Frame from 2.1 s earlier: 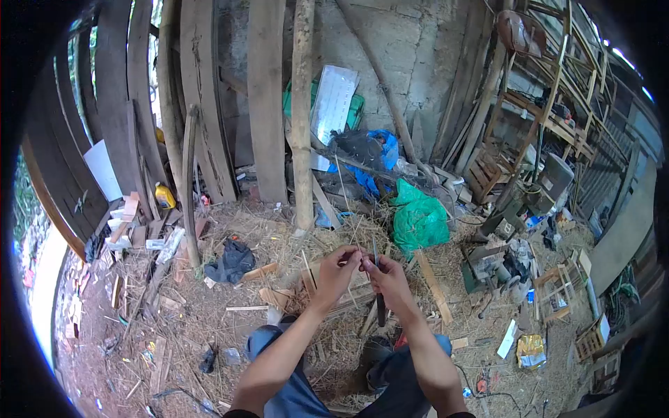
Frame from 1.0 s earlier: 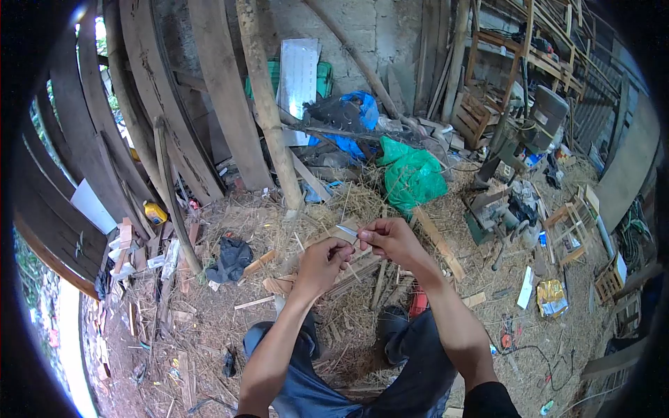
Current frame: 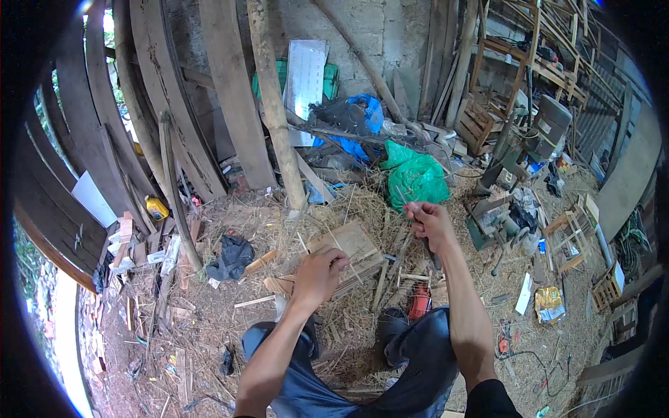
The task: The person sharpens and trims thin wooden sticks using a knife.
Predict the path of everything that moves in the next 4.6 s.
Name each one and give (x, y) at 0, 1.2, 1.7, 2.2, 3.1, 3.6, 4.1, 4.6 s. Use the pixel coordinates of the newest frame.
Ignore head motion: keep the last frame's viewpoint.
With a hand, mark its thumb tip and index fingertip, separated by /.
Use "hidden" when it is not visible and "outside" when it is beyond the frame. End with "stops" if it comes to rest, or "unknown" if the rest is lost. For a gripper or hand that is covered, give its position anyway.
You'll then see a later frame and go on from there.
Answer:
knife with dark handle: (420, 227) (366, 252) (376, 248) (405, 240) (367, 243) (376, 243) (427, 236) (360, 253)
thin wooden stick: (374, 236) (328, 226) (330, 236) (329, 224) (353, 237) (361, 237) (363, 228) (335, 215)
left hand: (344, 262)/(344, 259) (334, 233)/(333, 231) (309, 223)/(309, 221) (268, 220)/(269, 218) (348, 246)/(348, 245) (354, 247)/(351, 244) (321, 245)/(319, 245) (331, 235)/(330, 234)
right hand: (410, 204)/(405, 210) (348, 252)/(350, 251) (361, 249)/(363, 253) (392, 225)/(394, 230) (361, 232)/(351, 230) (368, 228)/(364, 237) (413, 211)/(411, 215) (349, 246)/(347, 241)

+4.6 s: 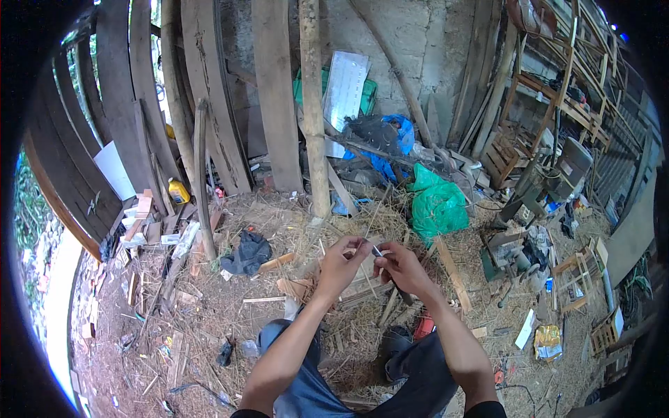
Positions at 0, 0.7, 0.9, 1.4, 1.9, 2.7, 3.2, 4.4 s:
knife with dark handle: (388, 266) (405, 250) (398, 249) (401, 249) (429, 233) (388, 299) (400, 287) (411, 263)
thin wooden stick: (370, 228) (370, 232) (373, 233) (398, 251) (400, 261) (390, 295) (391, 299) (377, 295)
left hand: (364, 245)/(363, 244) (360, 240)/(364, 239) (367, 246)/(370, 244) (392, 264)/(396, 255) (393, 272)/(399, 261) (382, 314)/(386, 284) (386, 317)/(397, 290) (374, 308)/(383, 282)
right hand: (379, 258)/(377, 254) (398, 247)/(397, 245) (395, 250)/(394, 238) (410, 247)/(411, 240) (433, 240)/(434, 235) (400, 294)/(406, 291) (410, 286)/(413, 282) (419, 266)/(416, 261)

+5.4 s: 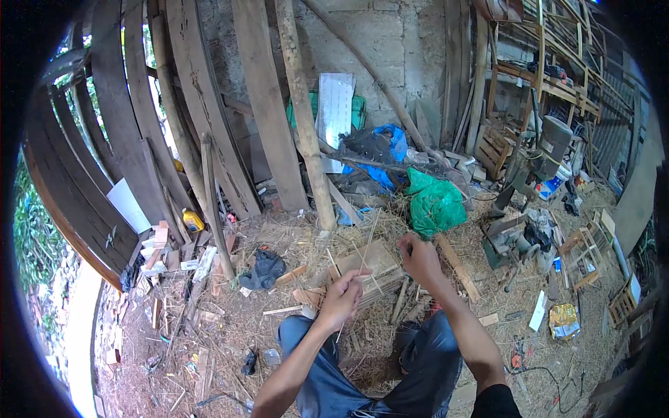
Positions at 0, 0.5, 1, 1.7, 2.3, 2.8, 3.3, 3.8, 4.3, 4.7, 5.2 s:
knife with dark handle: (409, 249) (386, 267) (414, 251) (394, 257) (419, 243) (398, 255) (385, 272) (403, 248) (406, 248) (386, 264) (380, 266)
thin wooden stick: (360, 266) (366, 270) (363, 270) (366, 272) (370, 280) (374, 279) (372, 278) (370, 282) (360, 273) (360, 276) (363, 279)
left hand: (360, 283)/(370, 272) (373, 284)/(379, 288) (365, 279)/(375, 284) (367, 281)/(371, 263) (369, 292)/(375, 272) (376, 291)/(382, 272) (369, 287)/(373, 271) (371, 293)/(375, 273) (366, 285)/(368, 265) (364, 279)/(365, 261) (368, 280)/(375, 272)
right hand: (402, 250)/(403, 243) (395, 266)/(394, 262) (413, 248)/(418, 245) (396, 259)/(399, 254) (422, 246)/(423, 242) (401, 255)/(403, 254) (394, 270)/(394, 265) (406, 251)/(408, 247) (408, 250)/(411, 247) (388, 268)/(390, 262) (387, 266)/(391, 259)

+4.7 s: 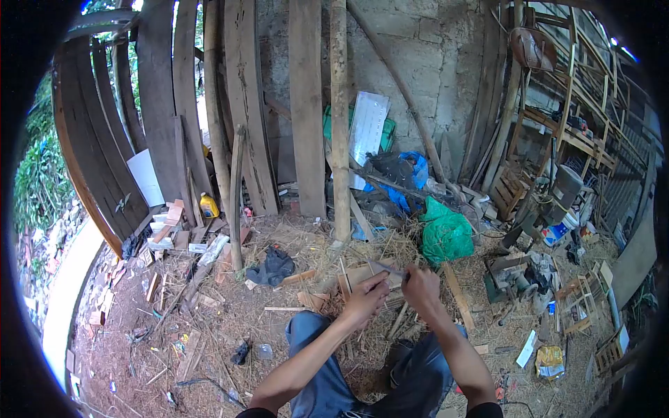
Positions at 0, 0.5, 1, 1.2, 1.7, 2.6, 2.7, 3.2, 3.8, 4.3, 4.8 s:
knife with dark handle: (403, 275) (399, 275) (399, 267) (417, 253) (429, 251) (437, 249) (450, 243) (443, 241) (479, 238) (443, 263) (442, 262)
thin wooden stick: (382, 280) (385, 283) (383, 275) (379, 280) (376, 267) (405, 264) (403, 264) (401, 265) (418, 262) (393, 283) (397, 292)
left hand: (386, 283)/(388, 268) (390, 284)/(396, 279) (388, 277)/(391, 267) (382, 287)/(386, 275) (378, 280)/(384, 266) (399, 265)/(404, 267) (393, 267)/(399, 266) (398, 270)/(403, 272) (382, 280)/(382, 280) (404, 262)/(410, 251) (409, 278)/(418, 269)
right hand: (405, 279)/(408, 274) (405, 276)/(409, 271) (405, 266)/(408, 266) (421, 260)/(424, 258) (415, 255)/(406, 255) (420, 254)/(417, 254) (432, 248)/(429, 248) (427, 245)/(420, 245) (461, 233)/(458, 244) (433, 253)/(430, 252) (442, 265)/(443, 257)

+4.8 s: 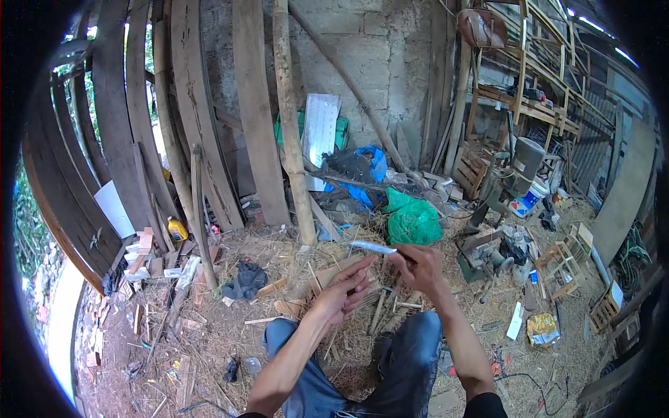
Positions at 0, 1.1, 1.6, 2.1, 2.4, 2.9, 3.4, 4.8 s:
knife with dark handle: (395, 253) (385, 264) (389, 263) (399, 267) (408, 268) (413, 257) (415, 258) (403, 258)
thin wooden stick: (353, 289) (357, 290) (359, 293) (367, 294) (366, 293) stops
left hand: (363, 274)/(372, 263) (366, 270)/(373, 262) (372, 276)/(378, 264) (380, 279)/(386, 268) (377, 275)/(384, 263) (374, 284)/(380, 269) (369, 282)/(379, 273) (369, 282)/(370, 281)
right hand: (395, 256)/(395, 249) (385, 268)/(388, 262) (390, 267)/(393, 265) (399, 269)/(402, 265) (408, 267)/(409, 264) (414, 258)/(416, 256) (414, 261)/(415, 260) (403, 259)/(408, 264)

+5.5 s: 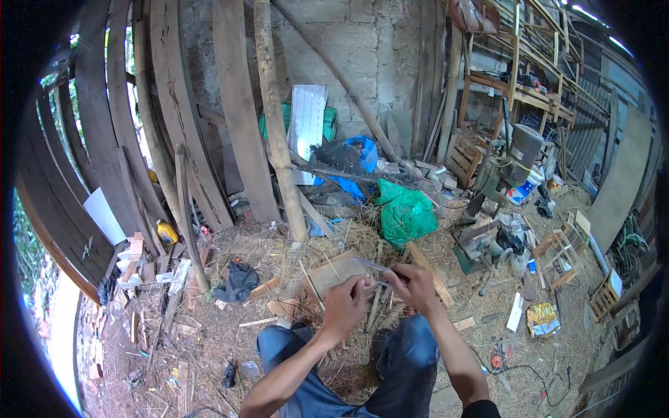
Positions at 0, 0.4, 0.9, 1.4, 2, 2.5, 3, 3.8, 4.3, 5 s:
knife with dark handle: (388, 271) (393, 268) (389, 271) (406, 254) (382, 263) (398, 223) (372, 249) (361, 264) (361, 266) (373, 264)
thin wooden stick: (354, 295) (356, 297) (357, 296) (357, 304) (352, 293) (357, 272) (354, 235) (346, 265) (348, 270) (356, 269)
left hand: (364, 283)/(366, 283) (368, 285)/(370, 286) (366, 284)/(367, 287) (371, 286)/(380, 293) (359, 283)/(367, 287) (345, 292)/(350, 292) (342, 264)/(344, 263) (344, 271)/(345, 266) (344, 276)/(346, 270) (346, 278)/(348, 275)
right hand: (385, 277)/(391, 277) (395, 269)/(398, 272) (391, 274)/(397, 272) (384, 263)/(382, 260) (366, 272)/(366, 271) (384, 225)/(379, 226) (374, 242)/(368, 243) (356, 260)/(353, 255) (355, 262)/(353, 263) (367, 257)/(368, 263)

